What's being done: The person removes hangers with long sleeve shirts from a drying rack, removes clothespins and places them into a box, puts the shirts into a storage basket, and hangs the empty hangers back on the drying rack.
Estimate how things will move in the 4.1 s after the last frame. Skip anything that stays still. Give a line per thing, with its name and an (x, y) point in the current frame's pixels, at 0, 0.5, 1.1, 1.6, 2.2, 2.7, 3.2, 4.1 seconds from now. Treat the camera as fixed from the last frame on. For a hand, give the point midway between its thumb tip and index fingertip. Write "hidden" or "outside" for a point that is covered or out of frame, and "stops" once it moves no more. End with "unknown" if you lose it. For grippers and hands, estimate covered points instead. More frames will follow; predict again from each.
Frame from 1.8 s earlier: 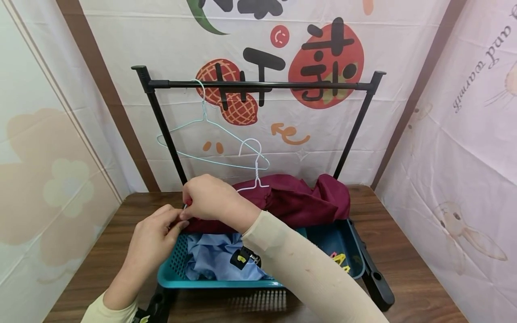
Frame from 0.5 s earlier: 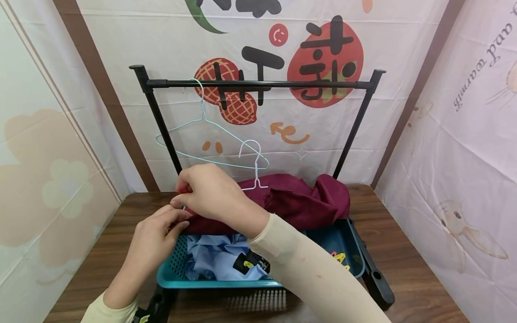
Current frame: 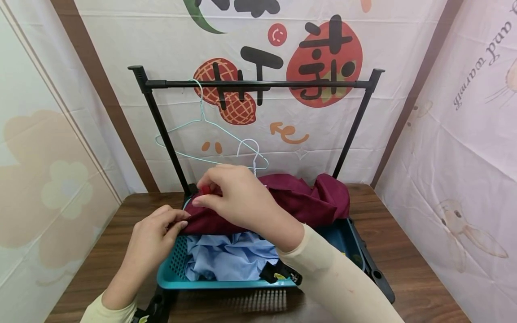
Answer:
red clothespin: (205, 191) (238, 195) (276, 202) (307, 204) (334, 206) (344, 214) (349, 221) (317, 248)
maroon long sleeve shirt: (283, 199) (228, 213) (260, 206) stops
white wire hanger: (254, 167) (255, 165) (251, 181) (250, 180) (248, 180) (248, 180) (248, 181) (253, 186)
right hand: (187, 196) (220, 202) (261, 205) (295, 205) (318, 208) (325, 219) (330, 227) (314, 205)

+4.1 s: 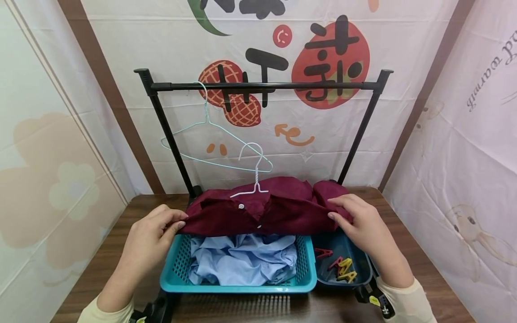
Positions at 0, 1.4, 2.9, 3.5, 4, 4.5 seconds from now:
white wire hanger: (257, 189) (263, 196) (266, 196) (264, 196) (259, 199) (254, 201)
left hand: (175, 220) (179, 227) (197, 213) (209, 211) (216, 209) (223, 209)

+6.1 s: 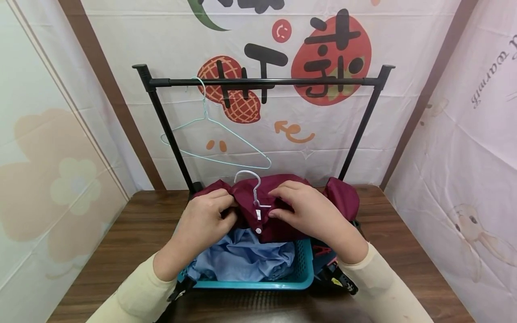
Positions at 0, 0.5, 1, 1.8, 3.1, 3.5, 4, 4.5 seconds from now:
maroon long sleeve shirt: (267, 212) (266, 212) (266, 210) (270, 202) stops
white wire hanger: (257, 204) (256, 203) (253, 203) (244, 200) (237, 199) (235, 199) (232, 198) (230, 196)
left hand: (223, 210) (223, 210) (221, 210) (210, 210) (208, 205) (207, 205) (205, 205) (203, 204)
right hand: (258, 206) (259, 208) (262, 210) (276, 212) (298, 218) (302, 219) (307, 219) (312, 217)

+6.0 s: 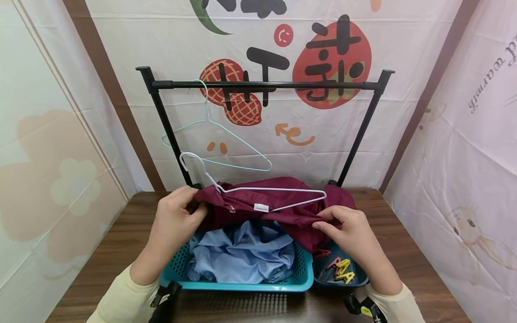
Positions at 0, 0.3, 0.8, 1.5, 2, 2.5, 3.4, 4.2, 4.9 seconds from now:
maroon long sleeve shirt: (273, 206) (273, 210) (274, 215) (273, 219) stops
white wire hanger: (221, 189) (218, 191) (221, 194) (227, 198) (232, 200) (240, 202) (246, 204) (250, 207) (249, 208)
left hand: (195, 201) (194, 203) (196, 205) (205, 208) (209, 207) (213, 207) (217, 209) (219, 214) (218, 214)
right hand: (305, 223) (296, 229) (281, 244) (275, 257) (311, 241) (325, 220) (308, 224) stops

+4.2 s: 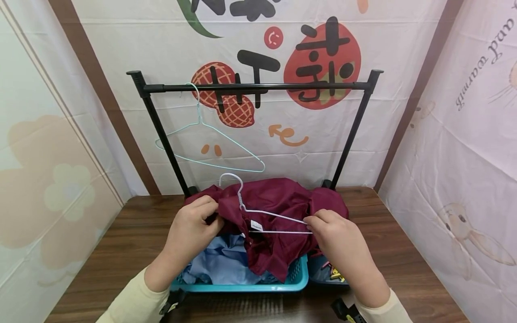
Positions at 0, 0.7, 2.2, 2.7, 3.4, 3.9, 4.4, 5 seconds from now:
maroon long sleeve shirt: (268, 222) (268, 222) (262, 222) (260, 221) (260, 222) (259, 223) stops
white wire hanger: (242, 208) (242, 208) (262, 195) (267, 192) (277, 190) (288, 185) (294, 185) (300, 180)
left hand: (212, 215) (211, 215) (182, 219) (175, 217) (176, 220) (173, 221) (168, 220) (168, 230)
right hand: (297, 225) (300, 223) (317, 211) (319, 210) (329, 207) (341, 203) (346, 202) (349, 201)

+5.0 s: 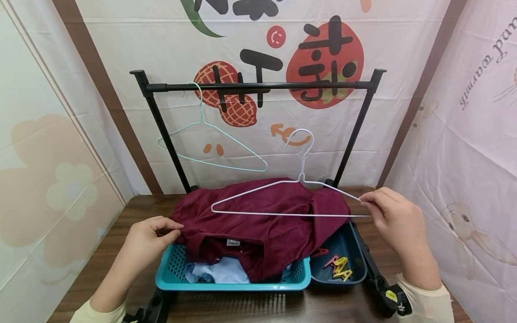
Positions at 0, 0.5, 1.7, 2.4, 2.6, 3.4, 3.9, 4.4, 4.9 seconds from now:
left hand: (171, 229) (177, 236) (171, 228) (170, 199) (171, 192) (157, 160) (153, 144) (157, 140) (158, 135)

